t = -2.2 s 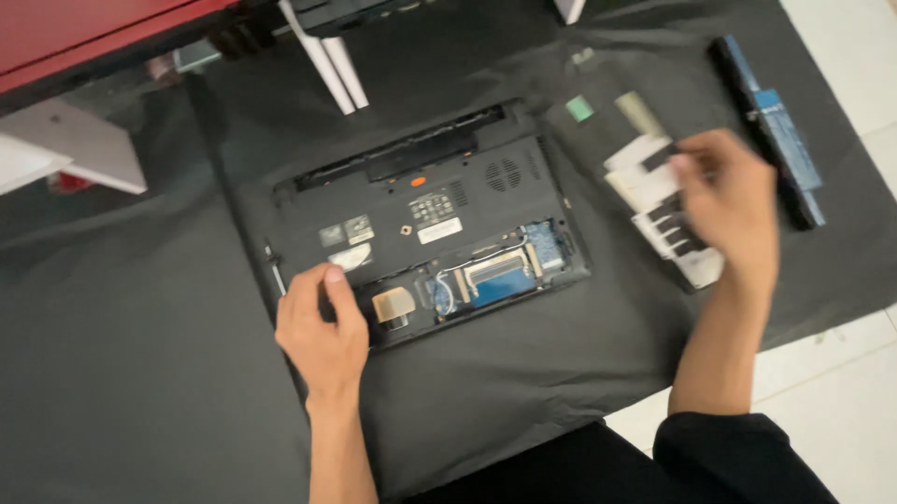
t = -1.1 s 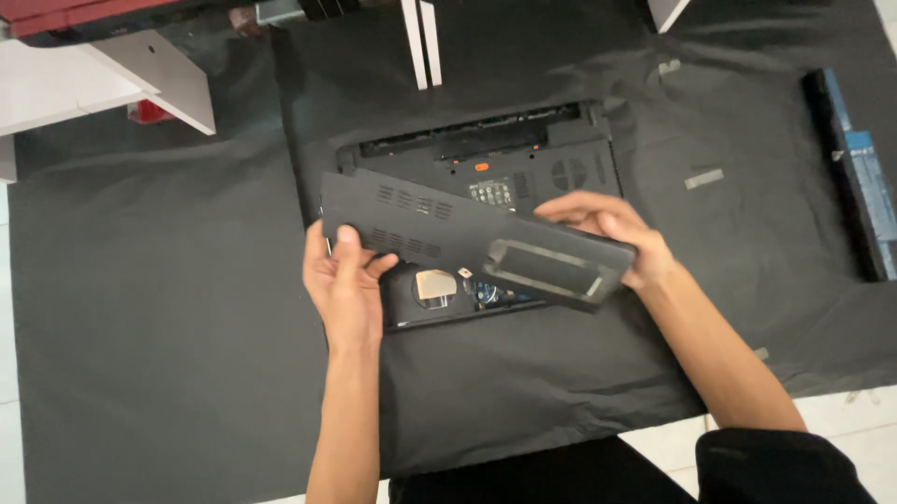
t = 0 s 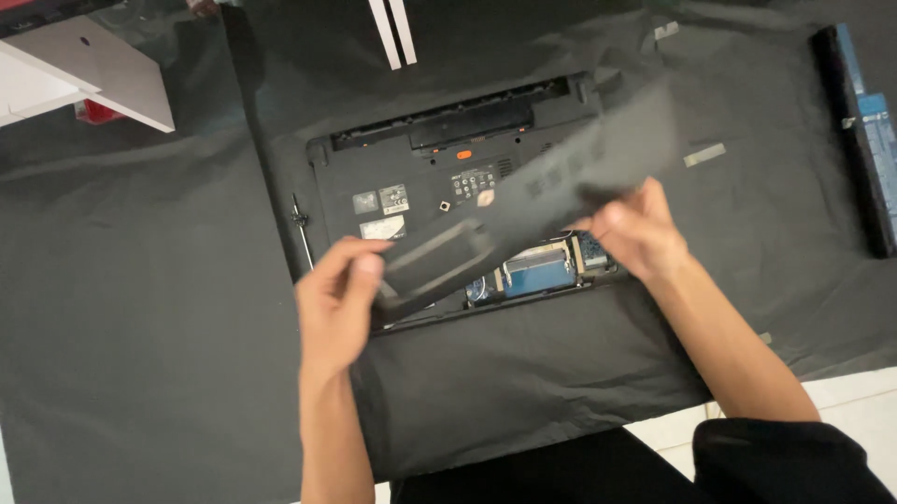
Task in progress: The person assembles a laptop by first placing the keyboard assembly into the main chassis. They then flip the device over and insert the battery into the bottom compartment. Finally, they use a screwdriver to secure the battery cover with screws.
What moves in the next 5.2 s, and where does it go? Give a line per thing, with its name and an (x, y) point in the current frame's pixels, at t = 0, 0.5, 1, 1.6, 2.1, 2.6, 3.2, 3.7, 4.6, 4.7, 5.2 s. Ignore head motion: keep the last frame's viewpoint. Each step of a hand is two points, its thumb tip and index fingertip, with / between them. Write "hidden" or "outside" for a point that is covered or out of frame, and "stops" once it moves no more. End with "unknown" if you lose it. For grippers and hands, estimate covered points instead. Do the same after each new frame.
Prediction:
black plastic laptop cover panel: (516, 210) (486, 275) (489, 278) (483, 274) (473, 284) (474, 284) (477, 267) stops
black and blue laptop battery: (861, 140) (861, 140) (861, 140) (861, 140) (861, 140) (861, 140) (861, 140) (861, 140) (861, 140) (861, 140) outside
left hand: (380, 259)/(388, 249) (372, 268)/(372, 262) (393, 287)/(375, 268) (393, 286)/(386, 261) (460, 324)/(420, 263) (450, 301)/(418, 232) (473, 321)/(437, 232) (472, 315)/(430, 223) (314, 288)/(295, 292) (316, 282)/(281, 277) (362, 119)/(282, 48)
right hand: (603, 217)/(588, 168) (589, 234)/(579, 214) (593, 241)/(584, 222) (581, 246)/(576, 234) (491, 297)/(455, 256) (503, 273)/(488, 205) (581, 195)/(587, 128) (569, 196)/(569, 142) (810, 130)/(868, 79) (850, 137)/outside (879, 131)/outside

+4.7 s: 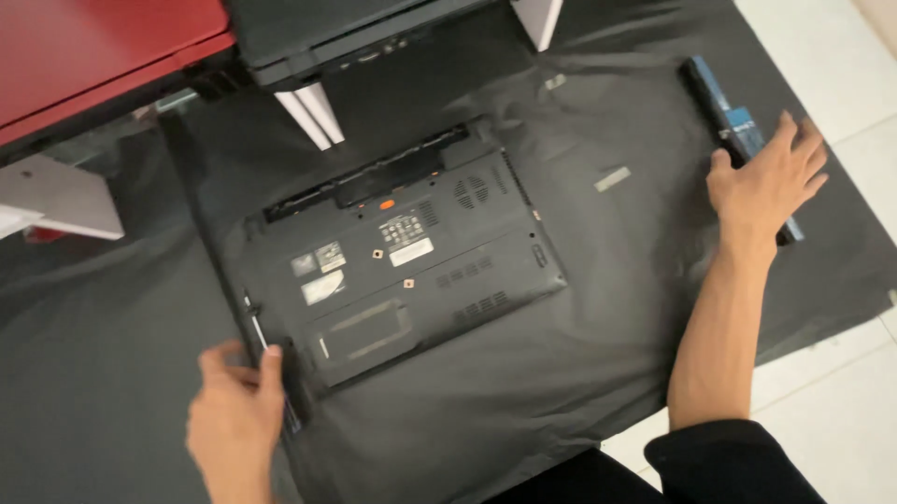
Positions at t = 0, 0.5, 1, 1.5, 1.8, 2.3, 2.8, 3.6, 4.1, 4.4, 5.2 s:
black and blue laptop battery: (739, 144) (758, 118) (747, 143) (533, 260) (452, 251) (359, 178) (356, 163) (359, 163) (357, 169) (354, 169) (358, 177)
left hand: (272, 356)/(238, 356) (265, 210)/(189, 165) (243, 205)/(185, 169) (442, 284)/(445, 175) (418, 296)/(410, 221) (345, 213)/(319, 178) (317, 174)/(310, 164) (319, 177)/(311, 167) (322, 187)/(311, 173) (326, 195)/(312, 176) (330, 202)/(317, 168)
right hand: (723, 151)/(784, 115) (746, 143)/(778, 139) (767, 145)/(732, 157) (536, 224)/(520, 237) (456, 217)/(454, 244) (438, 180)/(418, 138) (423, 139)/(413, 121) (426, 146)/(412, 127) (421, 162)/(410, 132) (419, 163)/(411, 133) (424, 175)/(409, 132)

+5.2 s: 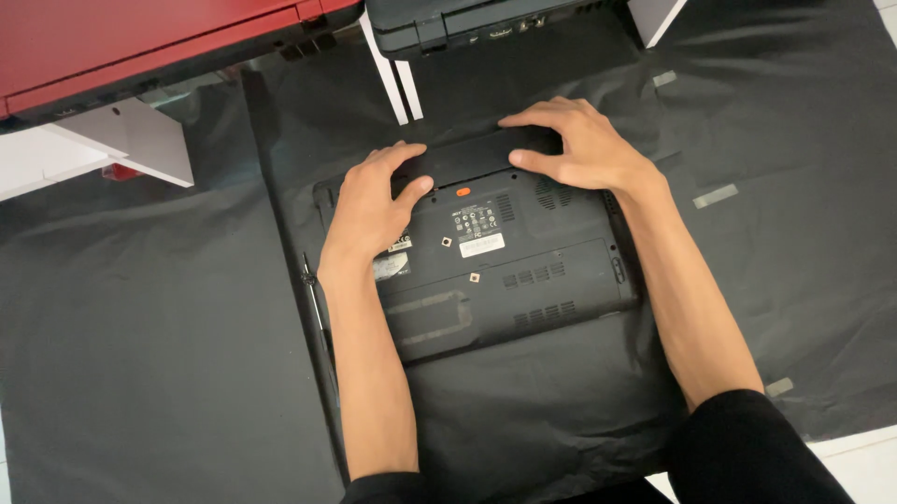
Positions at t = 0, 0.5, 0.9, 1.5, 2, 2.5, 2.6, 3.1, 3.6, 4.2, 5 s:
thin dark-handled screwdriver: (321, 329) (321, 329) (321, 329) (321, 329) (321, 329) (321, 329) (321, 329) (316, 320) (302, 285) (368, 251) (466, 256)
left hand: (427, 182)/(419, 148) (418, 168)/(419, 148) (421, 176)/(424, 152) (447, 190)/(422, 144) (354, 240)/(341, 238) (322, 306)/(305, 315) (320, 307)/(307, 316) (312, 297)/(306, 301) (307, 291)/(300, 294) (368, 257)/(370, 246) (454, 265)/(458, 249)
right hand: (516, 166)/(507, 124) (512, 167)/(506, 126) (513, 168)/(509, 128) (503, 152)/(502, 138) (469, 197)/(458, 143) (455, 221)/(437, 158) (454, 221)/(434, 158) (454, 222)/(434, 160) (453, 222)/(435, 162) (465, 223)/(455, 206) (531, 244)/(531, 233)

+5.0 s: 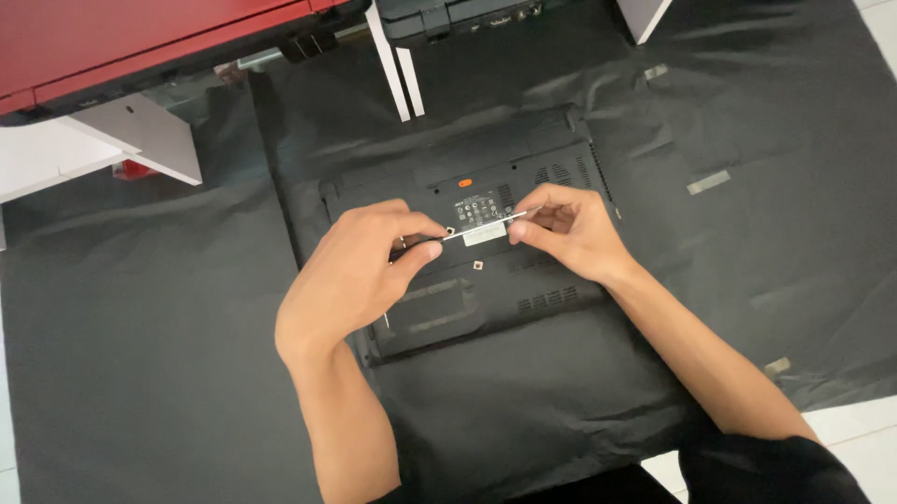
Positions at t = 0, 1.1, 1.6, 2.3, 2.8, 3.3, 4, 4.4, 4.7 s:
thin dark-handled screwdriver: (443, 239) (442, 237) (423, 215) (427, 214) (455, 210) (450, 209) (457, 208) (456, 227) (472, 228)
left hand: (434, 250)/(439, 233) (429, 239)/(427, 239) (387, 223)/(384, 214) (397, 222)/(387, 209) (446, 206)/(415, 194) (471, 207)/(444, 206) (475, 208)/(447, 205) (471, 226)/(445, 222) (457, 218)/(445, 213)
right hand: (517, 229)/(517, 218) (525, 240)/(516, 230) (530, 231)/(526, 224) (521, 239)/(518, 233) (510, 250)/(511, 239) (501, 275)/(492, 244) (497, 271)/(493, 250) stops

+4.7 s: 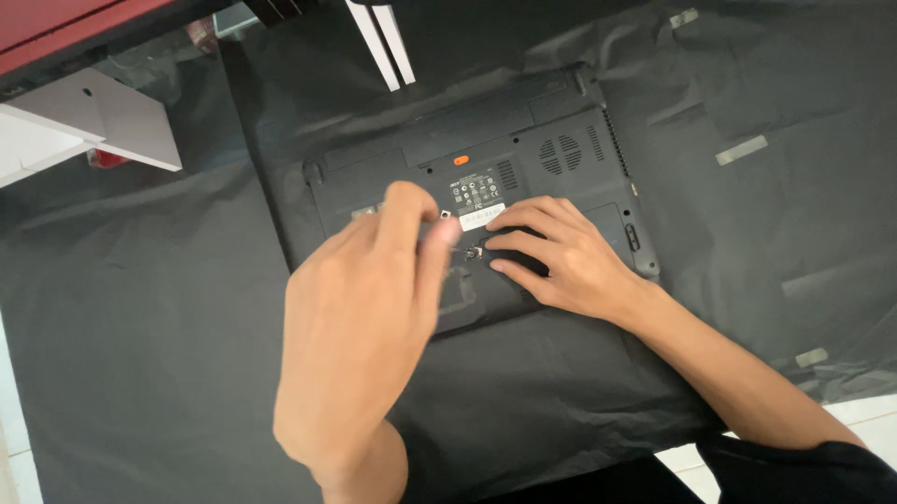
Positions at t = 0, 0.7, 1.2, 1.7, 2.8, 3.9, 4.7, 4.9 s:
thin dark-handled screwdriver: (454, 252) (450, 253) (447, 254) (458, 256) (429, 249) (412, 245) stops
left hand: (442, 229)/(427, 224) (482, 245)/(449, 216) (441, 237)/(431, 202) (454, 234)/(442, 208) (407, 245)/(395, 244) (383, 242)/(369, 240) (372, 245)/(360, 239) (375, 243)/(363, 237)
right hand: (498, 270)/(493, 247) (499, 271)/(494, 246) (499, 271)/(493, 248) (498, 271)/(494, 250) (507, 263)/(505, 242) (521, 242)/(518, 238) (523, 234)/(518, 235) (524, 235)/(517, 236)

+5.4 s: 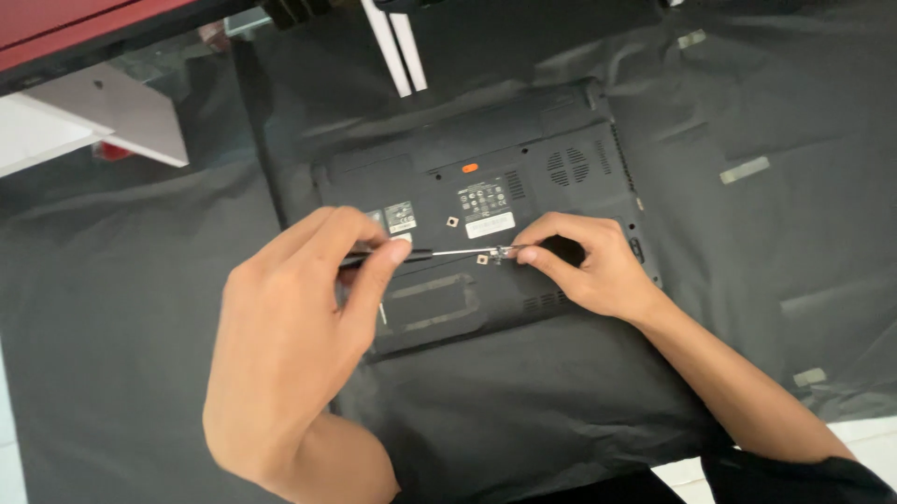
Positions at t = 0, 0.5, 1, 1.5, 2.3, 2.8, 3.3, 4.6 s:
thin dark-handled screwdriver: (425, 253) (421, 274) (275, 307) (273, 311) (279, 297) (289, 297) (289, 296) (426, 267)
left hand: (399, 245)/(378, 244) (416, 271)/(384, 267) (282, 285)/(243, 308) (306, 291)/(271, 304) (258, 280)/(243, 271) (280, 265)/(252, 280) (275, 270)/(248, 258) (401, 281)/(401, 265)
right hand: (522, 254)/(517, 249) (511, 272)/(505, 258) (506, 279)/(497, 248) (506, 276)/(497, 249) (507, 272)/(498, 250) (508, 271)/(500, 251) (509, 269)/(501, 251) (508, 279)/(511, 255)

